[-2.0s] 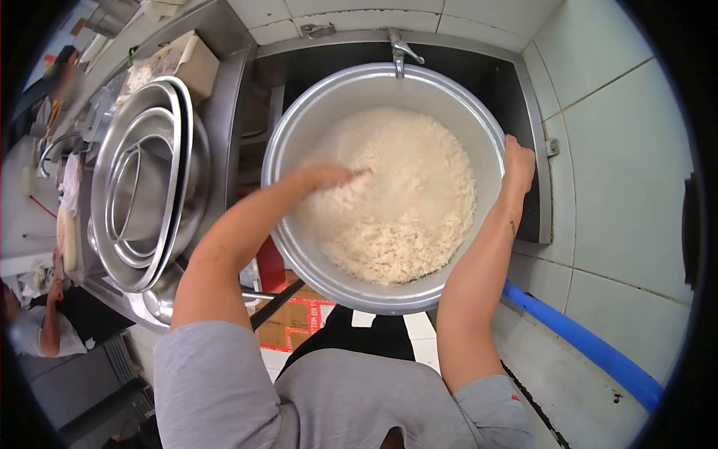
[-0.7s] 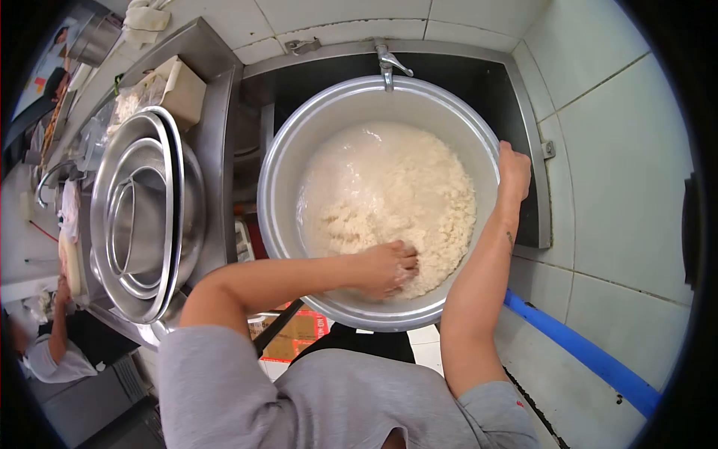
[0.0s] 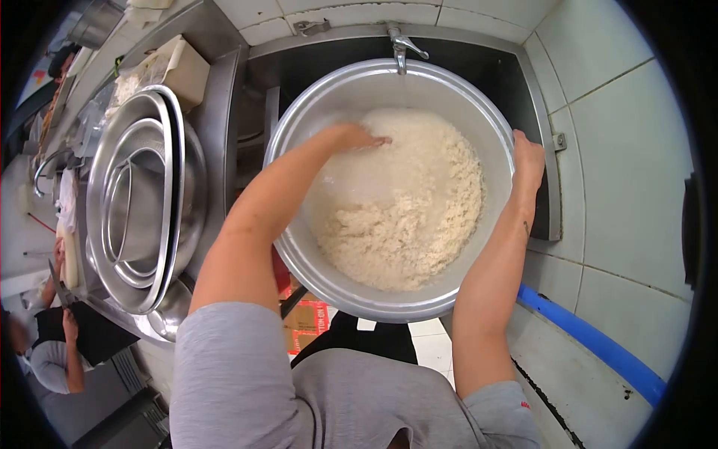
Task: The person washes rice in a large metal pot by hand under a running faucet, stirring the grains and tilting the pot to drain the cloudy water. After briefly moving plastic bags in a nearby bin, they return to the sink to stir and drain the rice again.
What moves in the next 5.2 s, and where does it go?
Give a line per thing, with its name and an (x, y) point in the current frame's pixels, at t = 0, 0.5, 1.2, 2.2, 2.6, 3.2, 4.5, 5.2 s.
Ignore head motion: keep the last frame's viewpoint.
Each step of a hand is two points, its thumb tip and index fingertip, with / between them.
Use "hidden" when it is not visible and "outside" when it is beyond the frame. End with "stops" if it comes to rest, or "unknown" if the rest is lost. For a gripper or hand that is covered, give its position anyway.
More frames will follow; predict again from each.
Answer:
white rice: (401, 204) (401, 197) (403, 204) (406, 203) (404, 199) (402, 204) (411, 194) (406, 199)
left hand: (387, 146)/(379, 140) (439, 244)/(421, 219) (380, 206)/(367, 183) (392, 172)/(370, 156) (424, 267)/(431, 246) (379, 136)/(365, 135) (361, 196)/(352, 204) (456, 211)/(449, 200)

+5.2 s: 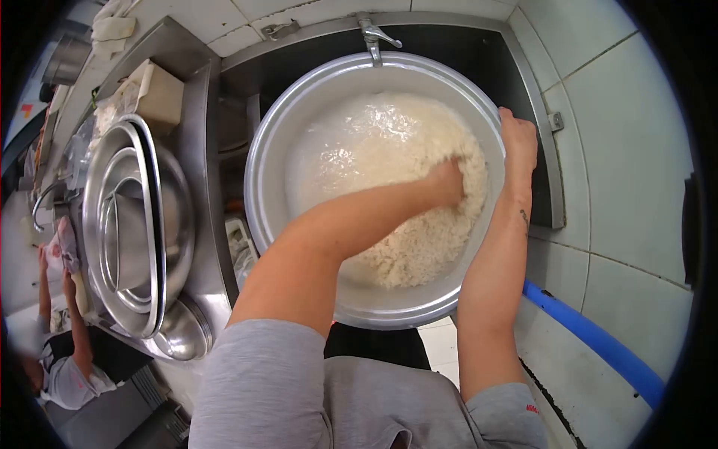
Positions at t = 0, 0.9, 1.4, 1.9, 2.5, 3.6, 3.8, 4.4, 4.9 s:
left hand: (452, 204)/(444, 193) (439, 261)/(425, 244) (373, 124)/(374, 115) (322, 225)/(318, 222) (435, 154)/(427, 149) (427, 157)/(420, 154) (388, 130)/(371, 122) (430, 246)/(429, 238) (388, 130)/(368, 124)

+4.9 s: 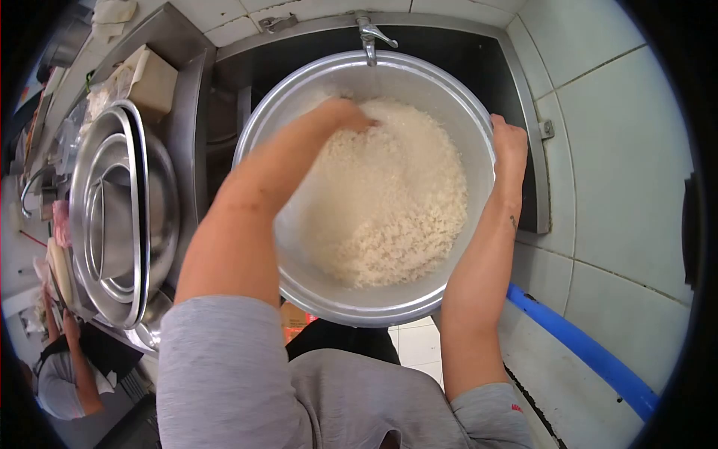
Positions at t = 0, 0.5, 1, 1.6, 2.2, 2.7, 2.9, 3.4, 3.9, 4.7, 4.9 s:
white rice: (385, 196) (380, 198) (383, 187) (379, 191) (373, 187) (390, 193) (393, 196) (390, 192) (383, 191) (379, 193) (377, 189)
left hand: (377, 129)/(358, 122) (382, 238)/(385, 232) (391, 129)/(369, 125) (421, 249)/(420, 241) (334, 149)/(322, 136) (391, 217)/(385, 205) (406, 152)/(401, 147) (415, 130)/(413, 127) (357, 212)/(358, 210) (363, 132)/(352, 125) (326, 160)/(316, 158)

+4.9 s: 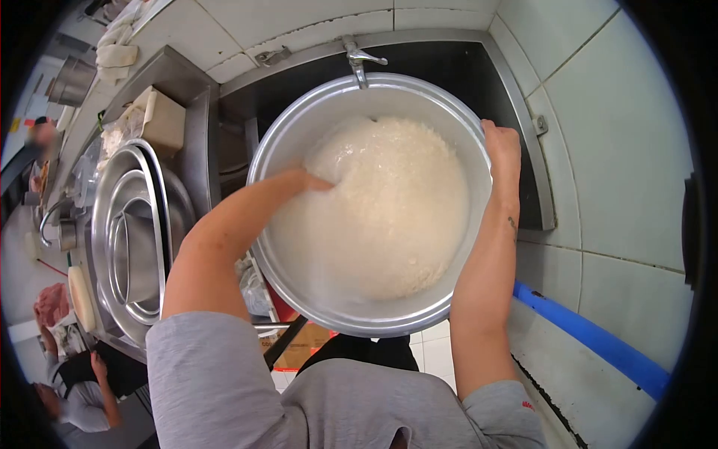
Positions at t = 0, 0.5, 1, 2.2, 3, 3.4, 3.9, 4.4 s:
left hand: (333, 182)/(324, 182) (441, 243)/(435, 237) (382, 172)/(365, 155) (373, 209)/(355, 207) (390, 149)/(377, 148) (376, 219)/(366, 223) (423, 171)/(414, 166) (347, 205)/(339, 209)

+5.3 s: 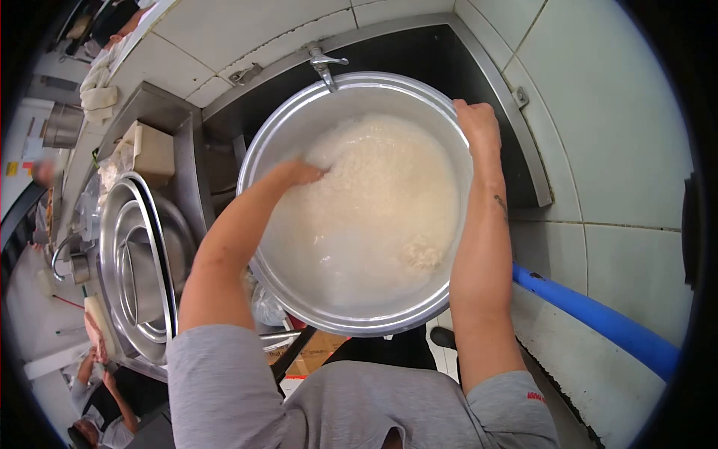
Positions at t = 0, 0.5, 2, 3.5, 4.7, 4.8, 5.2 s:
left hand: (326, 174)/(318, 175) (404, 235)/(398, 245) (365, 152)/(351, 146) (333, 226)/(320, 229) (401, 275)/(395, 247) (414, 264)/(416, 240) (372, 151)/(362, 148)

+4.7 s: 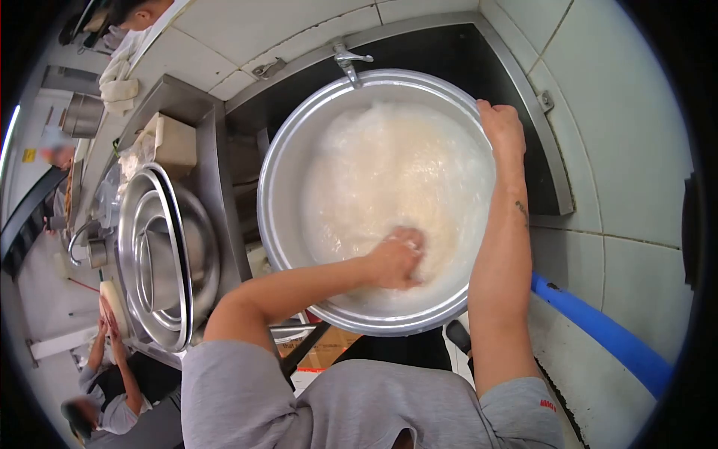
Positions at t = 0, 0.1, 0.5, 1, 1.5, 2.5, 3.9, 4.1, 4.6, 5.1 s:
white rice: (390, 196) (393, 198) (401, 211) (392, 206) (397, 203) (396, 207) (394, 201) stops
left hand: (419, 276)/(415, 247) (433, 265)/(436, 241) (396, 150)/(386, 146) (370, 231)/(361, 230) (438, 176)/(433, 172) (436, 177)/(428, 167) (371, 170)/(355, 170) (376, 217)/(370, 218) (444, 198)/(440, 193) (352, 178)/(335, 168)

